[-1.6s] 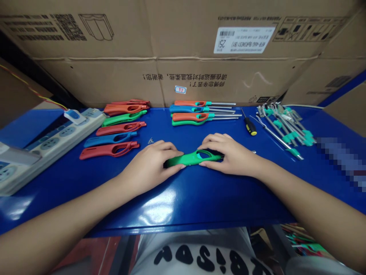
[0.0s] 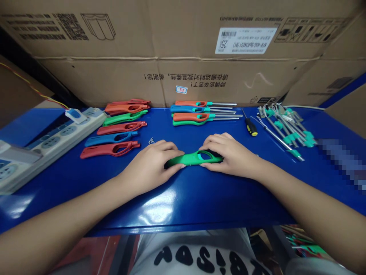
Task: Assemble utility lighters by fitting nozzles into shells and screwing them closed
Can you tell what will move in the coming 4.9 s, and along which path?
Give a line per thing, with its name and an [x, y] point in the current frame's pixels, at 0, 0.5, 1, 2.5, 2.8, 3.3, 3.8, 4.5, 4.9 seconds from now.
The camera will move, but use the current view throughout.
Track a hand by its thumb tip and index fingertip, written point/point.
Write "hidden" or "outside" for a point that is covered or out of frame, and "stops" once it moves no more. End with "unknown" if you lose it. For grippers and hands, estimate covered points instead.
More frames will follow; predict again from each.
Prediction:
green lighter shell cover half: [192, 158] [192, 158] [192, 158] [192, 151] [193, 151] [191, 155] [191, 149] [189, 155] [189, 156]
left hand: [184, 165]/[187, 158] [184, 165]/[187, 157] [184, 165]/[187, 157] [185, 160]/[185, 155] [186, 160]/[188, 150] [185, 165]/[188, 155] [185, 163]/[188, 148] [186, 161]/[187, 153] [186, 163]/[188, 155]
right hand: [201, 165]/[200, 154] [203, 165]/[200, 155] [202, 166]/[199, 154] [205, 154]/[204, 149] [205, 156]/[205, 150] [206, 157]/[208, 153] [208, 149]/[211, 146] [208, 159]/[208, 157] [206, 158]/[206, 155]

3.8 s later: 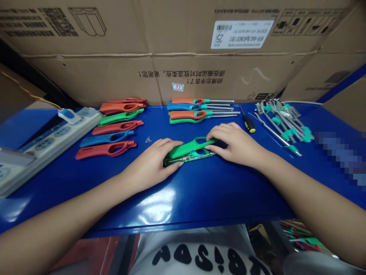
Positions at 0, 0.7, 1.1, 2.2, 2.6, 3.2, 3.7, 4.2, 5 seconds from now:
green lighter shell cover half: [189, 147] [186, 154] [187, 155] [186, 152] [182, 142] stops
left hand: [182, 162]/[186, 146] [183, 160]/[185, 152] [184, 162]/[185, 153] [182, 160]/[183, 151] [177, 148]/[178, 140] [179, 152]/[182, 148] [182, 156]/[182, 153] [182, 157]/[184, 154] [182, 157]/[185, 154]
right hand: [206, 147]/[209, 144] [205, 157]/[205, 155] [204, 156]/[204, 153] [202, 156]/[202, 152] [204, 148]/[198, 136] [203, 154]/[198, 147] [203, 154]/[203, 154] [205, 159]/[204, 159] [205, 160]/[202, 160]

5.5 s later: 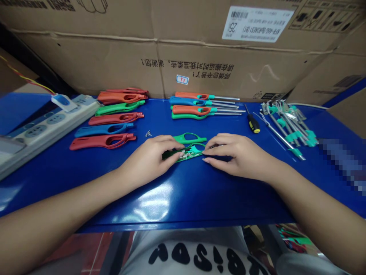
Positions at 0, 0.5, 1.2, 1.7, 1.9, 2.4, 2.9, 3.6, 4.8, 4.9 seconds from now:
green lighter shell cover half: [182, 139] [182, 139] [182, 139] [179, 140] [178, 138] [186, 136] [187, 144] [188, 149] stops
left hand: [183, 153]/[187, 151] [184, 153]/[187, 151] [184, 154]/[189, 149] [171, 146]/[172, 137] [169, 144]/[167, 138] [179, 140]/[177, 135] [179, 151]/[182, 139] [181, 155]/[185, 146] [177, 156]/[182, 145] [176, 155]/[183, 144]
right hand: [207, 160]/[203, 159] [206, 162]/[203, 159] [211, 141]/[208, 137] [209, 150]/[212, 151] [208, 151]/[213, 153] [212, 139]/[211, 135] [209, 154]/[212, 148] [211, 156]/[214, 153] [206, 156]/[213, 153] [207, 155]/[213, 152]

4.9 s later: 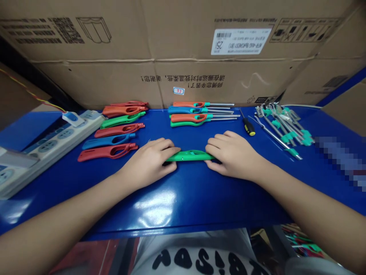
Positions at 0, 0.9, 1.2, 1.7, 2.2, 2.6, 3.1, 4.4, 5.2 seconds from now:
green lighter body with metal nozzle: [189, 158] [191, 150] [190, 155] [190, 161] [190, 164] [187, 153] [188, 149] [188, 153] [190, 162]
green lighter shell cover half: [188, 154] [189, 148] [189, 152] [188, 159] [187, 162] [184, 151] [185, 147] [186, 151] [188, 160]
left hand: [176, 161]/[182, 150] [181, 160]/[182, 151] [183, 163]/[187, 154] [181, 163]/[190, 150] [187, 171]/[191, 161] [183, 158]/[185, 152] [181, 157]/[185, 147] [185, 161]/[184, 148] [188, 169]/[185, 158]
right hand: [205, 159]/[211, 156] [207, 150]/[211, 147] [203, 157]/[202, 152] [203, 156]/[201, 155] [205, 163]/[196, 162] [207, 152]/[207, 152] [218, 142]/[215, 130] [209, 151]/[208, 148] [208, 157]/[211, 159]

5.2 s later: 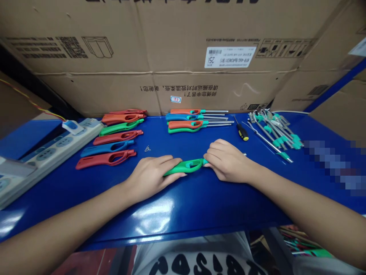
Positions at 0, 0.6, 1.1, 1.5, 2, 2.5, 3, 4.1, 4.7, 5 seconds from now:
green lighter body with metal nozzle: [186, 167] [187, 171] [186, 169] [186, 159] [186, 159] [184, 157] [184, 164] [190, 162] [194, 165] [197, 165]
green lighter shell cover half: [185, 165] [185, 168] [184, 168] [185, 158] [184, 157] [181, 156] [182, 162] [188, 160] [193, 163] [195, 163]
black and yellow screwdriver: [241, 131] [241, 131] [241, 131] [241, 131] [241, 131] [241, 131] [241, 131] [241, 131] [244, 122] [219, 112]
left hand: [185, 174]/[182, 163] [184, 178]/[179, 167] [185, 177]/[181, 171] [185, 166]/[184, 165] [181, 166]/[182, 163] [179, 166]/[180, 162] [183, 171]/[179, 176] [180, 169]/[185, 156] [179, 173]/[186, 159] [180, 175]/[189, 162]
right hand: [204, 162]/[208, 163] [203, 169]/[204, 171] [202, 166]/[202, 168] [203, 159]/[200, 157] [205, 158]/[203, 155] [207, 156]/[203, 154] [209, 162]/[204, 162] [207, 158]/[211, 157] [241, 125]/[243, 118] [212, 112]/[212, 112]

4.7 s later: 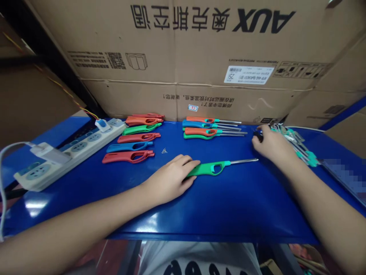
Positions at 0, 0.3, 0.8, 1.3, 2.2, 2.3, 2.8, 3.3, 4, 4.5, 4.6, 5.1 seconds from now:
black and yellow screwdriver: [258, 134] [240, 123] [191, 141] [189, 143] [232, 138] [232, 139] [233, 140] stops
small metal screw: hidden hidden hidden [164, 152] [190, 149] [190, 150] [193, 154] [195, 154] [197, 156] [197, 158] stops
left hand: [195, 176]/[202, 163] [195, 178]/[204, 167] [198, 181]/[203, 170] [198, 181]/[204, 171] [193, 148]/[200, 155] [193, 148]/[199, 155] [198, 157]/[198, 158] [197, 154]/[198, 159] [199, 159]/[197, 158] [200, 165]/[199, 162] stops
right hand: [254, 137]/[257, 130] [233, 122]/[231, 122] [188, 138]/[188, 142] [185, 142]/[185, 144] [235, 130]/[228, 138] [234, 130]/[227, 138] [234, 130]/[228, 139] [234, 131]/[228, 140] [234, 129]/[228, 140] [230, 130]/[225, 140] stops

